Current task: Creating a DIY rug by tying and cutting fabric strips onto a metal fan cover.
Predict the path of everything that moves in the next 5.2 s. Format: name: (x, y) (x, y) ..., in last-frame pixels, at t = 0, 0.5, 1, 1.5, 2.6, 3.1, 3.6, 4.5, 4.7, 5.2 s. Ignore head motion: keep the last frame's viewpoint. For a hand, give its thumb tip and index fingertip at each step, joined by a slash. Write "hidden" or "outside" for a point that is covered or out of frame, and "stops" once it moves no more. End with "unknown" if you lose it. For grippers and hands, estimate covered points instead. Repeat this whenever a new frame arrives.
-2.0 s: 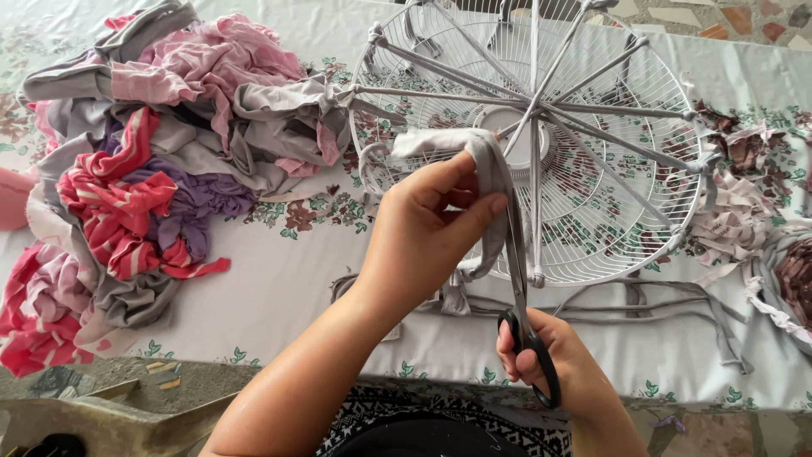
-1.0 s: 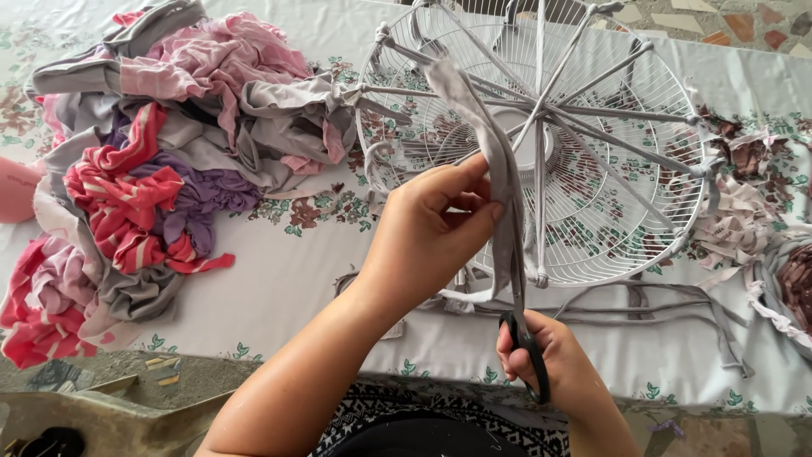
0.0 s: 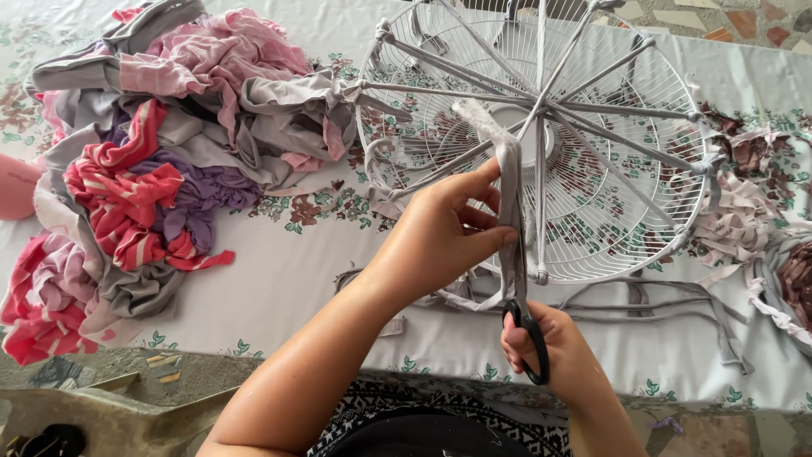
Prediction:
black-handled scissors: (521, 298) (525, 292) (514, 292) (518, 293) (527, 290) (535, 291) (535, 280) (590, 256) (499, 291) (331, 222)
wide grey fabric piece: (509, 197) (523, 194) (500, 194) (499, 194) (519, 215) (523, 228) (516, 241) (269, 178) (245, 136) (245, 136)
left hand: (503, 243)/(520, 159) (509, 232)/(521, 161) (522, 186)/(506, 164) (498, 200)/(484, 125) (509, 200)/(481, 146) (523, 223)/(491, 163) (513, 242)/(507, 206) (241, 141)/(140, 131) (436, 264)/(454, 223) (325, 242)/(325, 236)
right hand: (505, 329)/(510, 340) (527, 326)/(507, 330) (508, 335)/(503, 325) (513, 336)/(503, 329) (530, 332)/(502, 326) (539, 334)/(505, 327) (532, 318)/(518, 325) (569, 303)/(555, 270) (523, 316)/(489, 295) (511, 313)/(522, 281)

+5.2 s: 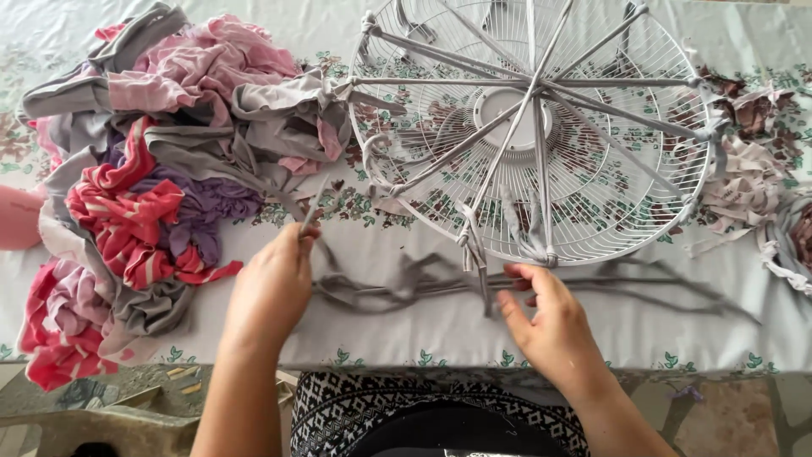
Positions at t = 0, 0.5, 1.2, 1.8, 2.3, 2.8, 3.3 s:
black-handled scissors: (304, 228) (286, 216) (271, 244) stops
long grey fabric strip with wide end: (482, 282) (492, 275) (625, 296) (531, 271) (533, 270) (520, 296) (500, 344)
thin grey fabric strip: (609, 282) (609, 282) (609, 282) (506, 273) (505, 263) stops
left hand: (307, 248)/(308, 242) (289, 231)/(267, 190) (287, 272)/(308, 287) (411, 287)/(406, 276) (311, 266)/(338, 250) (464, 297)/(471, 293) (322, 348)/(325, 351)
right hand: (503, 300)/(512, 267) (481, 304)/(476, 311) (716, 336)/(693, 311) (627, 274)/(630, 263) (709, 294)/(710, 278) (566, 319)/(553, 277) (683, 347)/(657, 317)

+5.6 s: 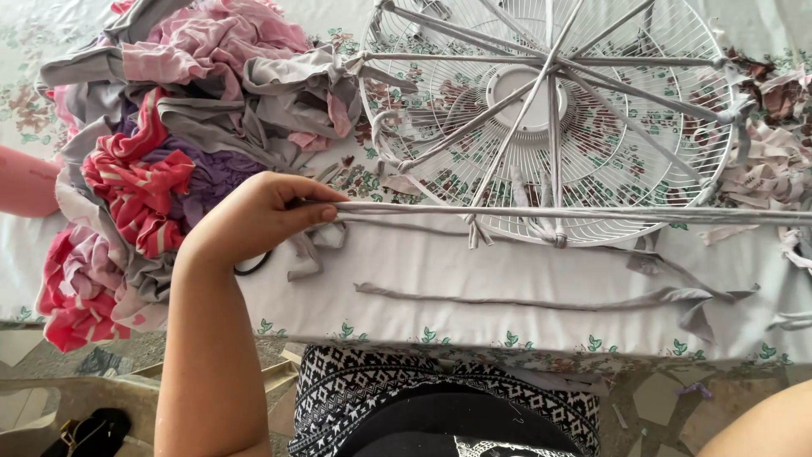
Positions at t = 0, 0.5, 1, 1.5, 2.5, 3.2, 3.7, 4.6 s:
long grey fabric strip with wide end: (546, 305) (546, 305) (546, 305) (546, 305) (546, 305) (467, 276) (514, 318) (504, 303)
thin grey fabric strip: (558, 212) (543, 299) (499, 252) stops
thin grey fabric strip: (507, 239) (507, 239) (513, 229) (501, 225) (582, 293) (596, 283) stops
left hand: (336, 219)/(340, 209) (313, 304)/(323, 302) (354, 223)/(354, 216) (299, 168)/(297, 161) (383, 295)/(390, 277) (395, 249)/(396, 231) (463, 322)/(472, 311) (481, 313)/(483, 304)

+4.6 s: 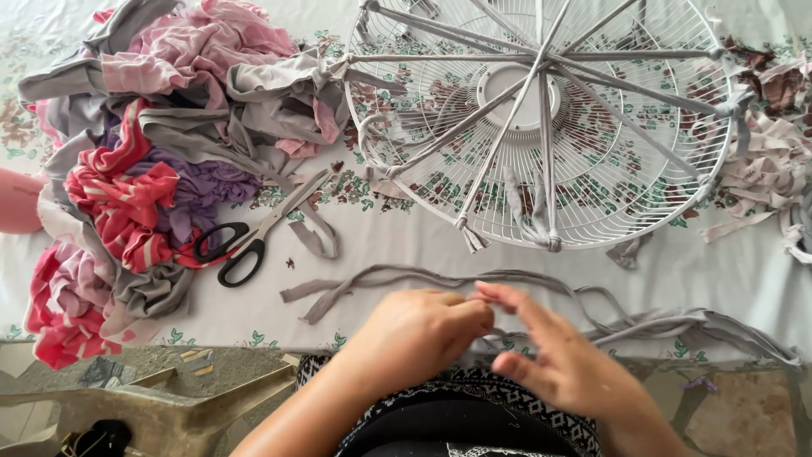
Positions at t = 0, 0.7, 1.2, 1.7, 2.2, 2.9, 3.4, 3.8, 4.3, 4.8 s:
long grey fabric strip with wide end: (495, 324) (434, 287) (437, 283) (456, 235) (513, 236) (647, 303) (475, 258) (561, 169) (473, 211) (431, 260)
short grey fabric strip: hidden (353, 130) (351, 124) (329, 181) (318, 184) (325, 219) (333, 231) (361, 215) (350, 150) (349, 185)
left hand: (473, 331)/(475, 322) (333, 169)/(349, 147) (357, 198)/(355, 190) (349, 241)/(357, 237) (265, 194)/(267, 198) (293, 199)/(295, 180) (475, 287)/(475, 253) (347, 175)/(337, 173) (405, 235)/(402, 235) (430, 291)/(438, 267)
right hand: (497, 347)/(481, 282) (452, 296)/(454, 300) (452, 297)/(455, 298) (522, 213)/(490, 246) (545, 197)/(505, 229) (726, 283)/(718, 271) (489, 281)/(468, 249) unknown

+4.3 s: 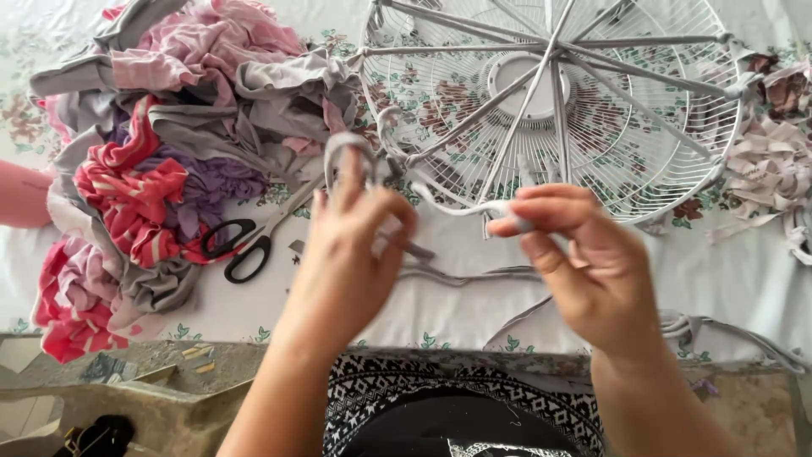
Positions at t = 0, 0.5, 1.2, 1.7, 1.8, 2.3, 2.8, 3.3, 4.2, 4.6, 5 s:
long grey fabric strip with wide end: (476, 209) (431, 258) (544, 200) (603, 259) (643, 255) (547, 265) (513, 290) (459, 244) (442, 173) (453, 168) (417, 207)
short grey fabric strip: (353, 150) (352, 184) (260, 153) (273, 164) stops
left hand: (408, 234)/(405, 234) (433, 288)/(440, 265) (236, 126)/(233, 123) (544, 326)/(566, 255) (507, 306)/(506, 290) (420, 256)/(421, 244) (399, 263)/(407, 241) (420, 269)/(430, 262) (149, 81)/(189, 135) (157, 96)/(156, 170) (179, 115)/(196, 170)
right hand: (523, 245)/(514, 215) (460, 285)/(420, 238) (640, 233)/(616, 227) (675, 275)/(651, 249) outside/(795, 238) (657, 291)/(655, 274) (634, 285)/(621, 228) (529, 266)/(507, 248) (775, 228)/(737, 178) outside (693, 250)/(673, 224)

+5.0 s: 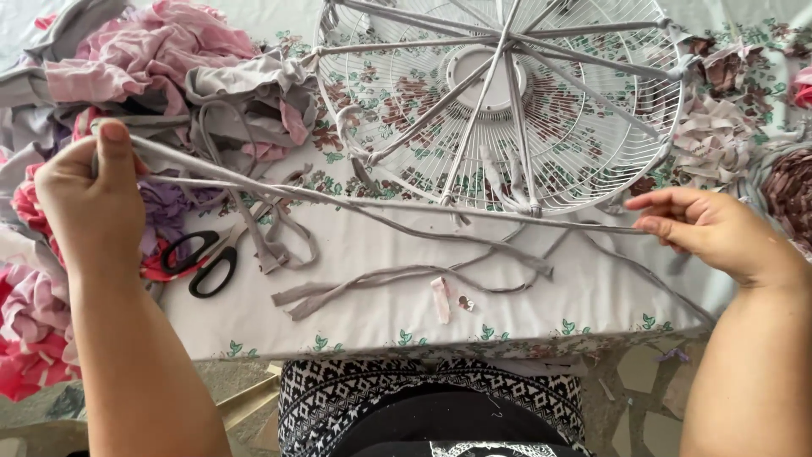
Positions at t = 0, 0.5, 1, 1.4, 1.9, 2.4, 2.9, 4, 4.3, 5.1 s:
long grey fabric strip with wide end: (381, 204) (345, 219) (444, 189) (470, 123) (495, 129) (412, 209) (373, 243) (406, 204) (415, 210) (532, 218)
left hand: (114, 120)/(139, 179) (130, 178)/(146, 177) (250, 192)/(264, 196) (279, 189)/(285, 188) (333, 152)/(335, 152) (154, 172)/(155, 164) (175, 199)/(184, 188) (196, 197)/(204, 190) (215, 214)/(212, 197) (493, 232)/(499, 215)
right hand: (646, 230)/(627, 207) (551, 268)/(550, 251) (779, 145)/(783, 144) (805, 12)/outside (766, 49)/(767, 54) (727, 209)/(734, 220) (513, 271)/(517, 247) (620, 224)/(605, 210) (627, 221)/(627, 215) (574, 222)/(567, 208)

